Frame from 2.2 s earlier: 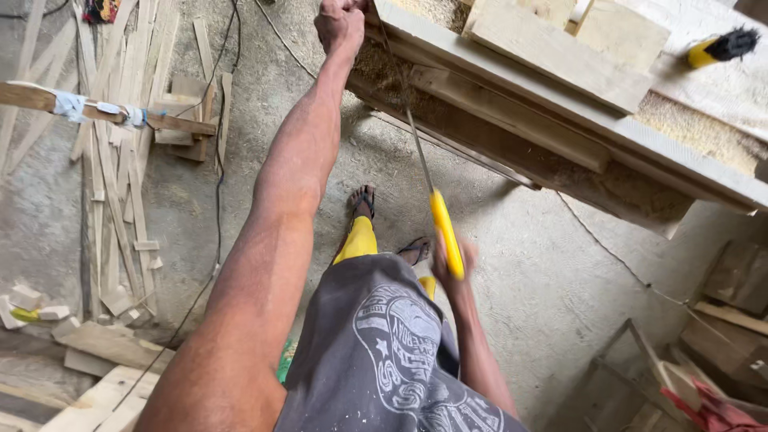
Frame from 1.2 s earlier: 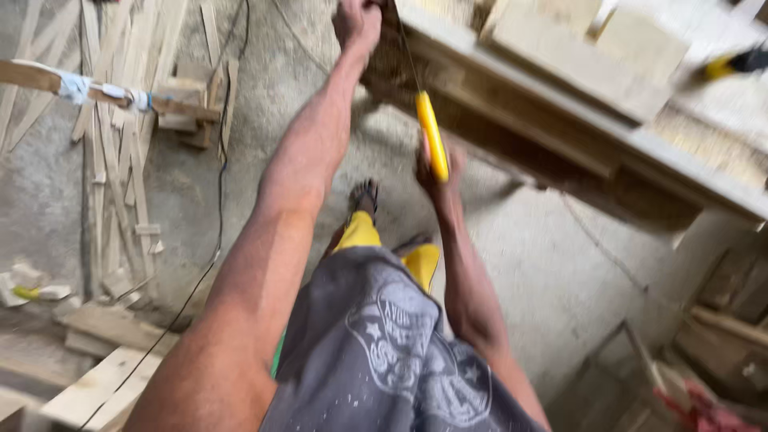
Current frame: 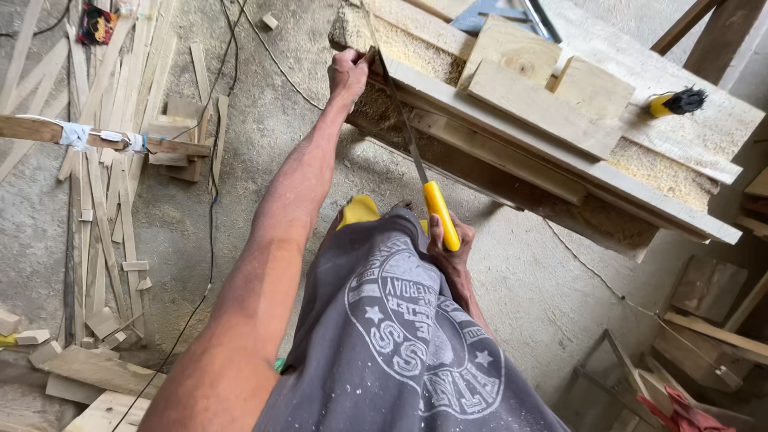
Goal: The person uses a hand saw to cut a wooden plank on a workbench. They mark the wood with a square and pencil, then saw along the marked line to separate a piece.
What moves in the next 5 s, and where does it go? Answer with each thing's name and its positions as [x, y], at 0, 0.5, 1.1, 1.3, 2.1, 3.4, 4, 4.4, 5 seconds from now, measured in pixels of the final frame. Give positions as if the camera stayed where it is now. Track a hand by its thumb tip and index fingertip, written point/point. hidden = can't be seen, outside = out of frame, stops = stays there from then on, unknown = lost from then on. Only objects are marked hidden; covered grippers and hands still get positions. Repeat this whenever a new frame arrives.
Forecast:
hand saw with yellow handle: [416, 158] [490, 104] [607, 195] [607, 277] [452, 322] [639, 368] [657, 280] [626, 287] [633, 272]
long narrow wooden plank: [558, 150] [558, 150] [558, 150] [558, 150] [558, 150] [564, 167] [588, 173] [564, 164] [576, 162]
small wood offcut: [364, 56] [350, 15] hidden hidden hidden hidden hidden hidden hidden
left hand: [365, 58]/[369, 60] outside/[350, 4] outside outside [672, 208]/[689, 205] [655, 206]/[661, 200] [665, 196]/[646, 198] [662, 193]/[646, 195] [659, 191]/[643, 191]
right hand: [438, 216]/[438, 217] [517, 243]/[509, 228] [545, 289]/[535, 263] [537, 337]/[533, 308] [440, 331]/[432, 327] [583, 375]/[562, 365] [608, 326]/[582, 315] [563, 347]/[538, 336] [572, 324]/[541, 318]

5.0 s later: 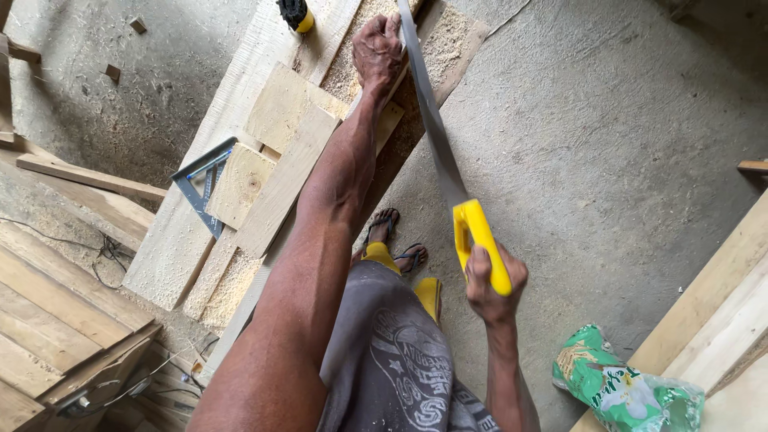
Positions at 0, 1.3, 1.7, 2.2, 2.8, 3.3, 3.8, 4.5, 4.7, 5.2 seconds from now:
hand saw with yellow handle: [440, 146] [430, 124] [418, 126] [428, 189] [428, 171] [420, 109] [417, 152] [422, 108] [423, 119] [418, 83]
long narrow wooden plank: [347, 120] [346, 131] [344, 144] [327, 165] [331, 161] [337, 161] [335, 155] [341, 141] [339, 154] [339, 145]
left hand: [390, 13]/[391, 28] [395, 48]/[386, 35] [380, 77]/[378, 67] [366, 124]/[339, 81] [363, 125]/[341, 97] [365, 130]/[342, 105] [365, 128]/[344, 104] [369, 121]/[346, 98] [371, 125]/[347, 105] [365, 127]/[344, 107]
right hand: [481, 251]/[476, 267] [443, 190]/[443, 206] [433, 201]/[436, 210] [445, 285]/[446, 288] [435, 239]/[432, 240] [426, 158]/[418, 161] [428, 225]/[429, 230] [429, 202]/[426, 206] [431, 195]/[427, 199] [419, 150]/[420, 157]

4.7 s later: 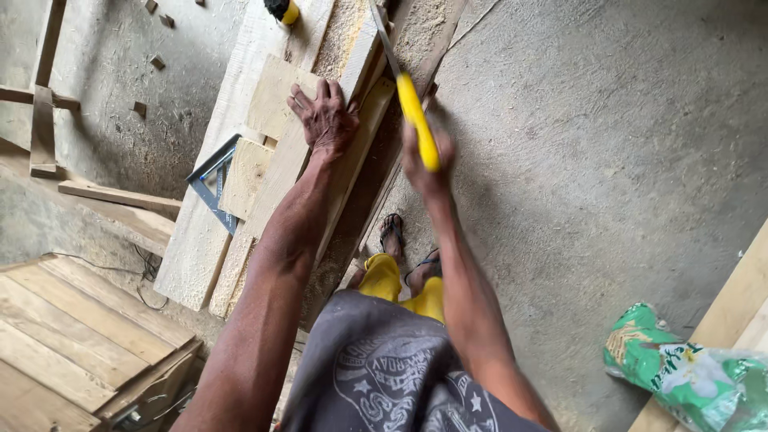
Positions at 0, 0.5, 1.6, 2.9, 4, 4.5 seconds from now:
hand saw with yellow handle: [398, 72] [390, 38] [424, 155] [425, 161] [415, 138] [392, 51]
right hand: [418, 149]/[416, 157] [401, 107]/[405, 117] [452, 266]/[452, 269] [454, 281]/[455, 282] [427, 209]/[430, 211] [406, 112]/[405, 126]

